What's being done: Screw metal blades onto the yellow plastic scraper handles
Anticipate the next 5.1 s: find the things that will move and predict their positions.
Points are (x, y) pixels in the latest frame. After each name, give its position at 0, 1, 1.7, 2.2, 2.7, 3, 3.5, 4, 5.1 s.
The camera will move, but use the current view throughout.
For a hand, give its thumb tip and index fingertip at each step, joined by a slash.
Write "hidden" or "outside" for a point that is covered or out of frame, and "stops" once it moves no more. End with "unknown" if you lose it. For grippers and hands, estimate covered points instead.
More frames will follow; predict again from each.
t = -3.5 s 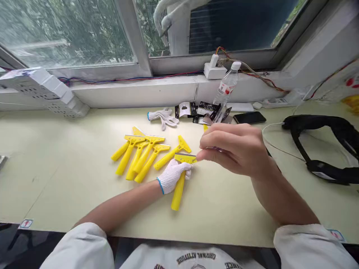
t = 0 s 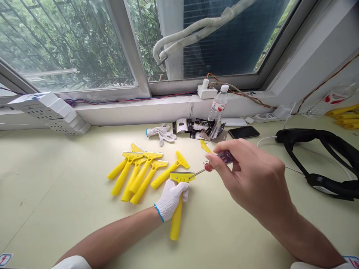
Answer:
yellow plastic scraper: (178, 205) (179, 204) (184, 210) (154, 174) (154, 178) stops
yellow plastic scraper: (170, 170) (170, 170) (170, 170) (170, 170) (170, 170) (176, 168) (184, 187) (182, 202) (181, 204)
screwdriver with red and purple handle: (209, 167) (214, 175) (217, 176) (234, 178) (227, 178) (223, 178) stops
metal scraper blade: hidden (214, 157) (214, 157) (214, 157) (214, 157) (214, 157) (213, 156) (213, 156) (203, 154)
left hand: (190, 184)/(187, 188) (188, 185)/(186, 193) (197, 198)/(199, 199) (162, 167)/(151, 174) (155, 163)/(144, 165) (179, 177)/(177, 169) (180, 193)/(186, 179) (196, 193)/(196, 186) (194, 195)/(194, 191)
right hand: (211, 154)/(216, 157) (234, 171)/(226, 173) (213, 152)/(219, 153) (219, 157)/(224, 159) unknown

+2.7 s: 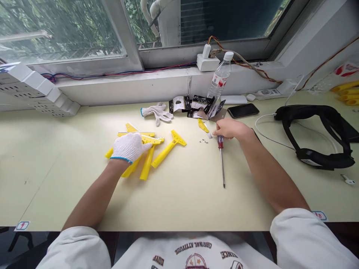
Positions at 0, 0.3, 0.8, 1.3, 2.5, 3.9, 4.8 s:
yellow plastic scraper: (168, 149) (171, 146) (179, 163) (177, 175) (177, 177) (176, 180) (174, 182)
metal scraper blade: (210, 135) (210, 135) (209, 135) (209, 135) (199, 133) (196, 164) (192, 166)
left hand: (151, 143)/(140, 146) (175, 156)/(173, 148) (177, 169)/(182, 158) (191, 169)/(192, 163) (190, 170)/(189, 167) (191, 172)/(191, 168) (191, 173)/(188, 174)

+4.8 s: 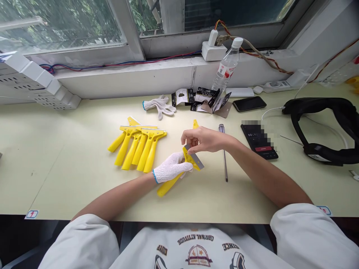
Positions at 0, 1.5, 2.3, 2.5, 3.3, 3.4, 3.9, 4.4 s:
yellow plastic clamp plate: (196, 124) (196, 124) (196, 126) (195, 125) (203, 158) (203, 158) hidden hidden
right hand: (189, 153)/(185, 146) (187, 154)/(188, 151) (192, 130)/(200, 126) (197, 127)/(200, 130) (201, 140)/(201, 136) (204, 146)/(202, 140) (200, 165)/(203, 159) (205, 162)/(207, 158)

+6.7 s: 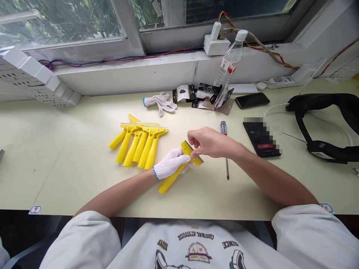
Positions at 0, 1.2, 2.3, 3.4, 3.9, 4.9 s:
yellow plastic scraper: hidden (177, 171) (177, 172) (177, 172) (179, 163) (182, 159)
metal scraper blade: (195, 152) (195, 153) hidden (199, 158) (199, 160) (201, 154)
right hand: (193, 156)/(196, 146) (196, 138)/(196, 137) (190, 150)/(191, 154) (190, 150)/(184, 149) (193, 153)/(190, 149) (219, 125)/(220, 125)

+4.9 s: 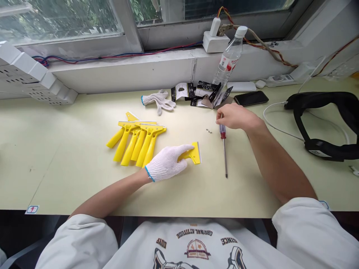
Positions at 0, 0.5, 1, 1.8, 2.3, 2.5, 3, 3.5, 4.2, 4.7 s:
screwdriver with red and purple handle: (223, 137) (223, 137) (223, 137) (223, 137) (223, 137) (223, 137) (223, 137) (225, 128) (228, 108) (225, 110)
metal scraper blade: (199, 152) (196, 145) (185, 133) (181, 134) (182, 134) (182, 134) (183, 135) (182, 134) stops
yellow plastic clamp plate: (196, 153) (195, 150) (184, 139) (182, 140) stops
small metal screw: hidden hidden (203, 131) (192, 141) (192, 140) (192, 140) (192, 140) (190, 139) stops
left hand: (182, 161)/(193, 149) (188, 165)/(195, 160) (180, 156)/(187, 149) (181, 156)/(186, 151) (182, 156)/(183, 151) (182, 155)/(184, 149) (182, 154)/(183, 148) stops
right hand: (218, 124)/(219, 124) (213, 135)/(214, 134) (206, 131)/(207, 133) (196, 141)/(196, 145) (196, 140)/(197, 143) (197, 140)/(197, 143) (198, 132)/(203, 131) unknown

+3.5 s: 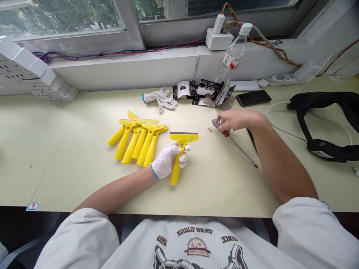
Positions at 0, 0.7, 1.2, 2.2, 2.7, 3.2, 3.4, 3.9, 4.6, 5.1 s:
screwdriver with red and purple handle: (228, 130) (237, 106) (233, 108) (224, 137) (223, 140) (223, 138) (224, 138) (222, 134) (224, 134) (225, 131)

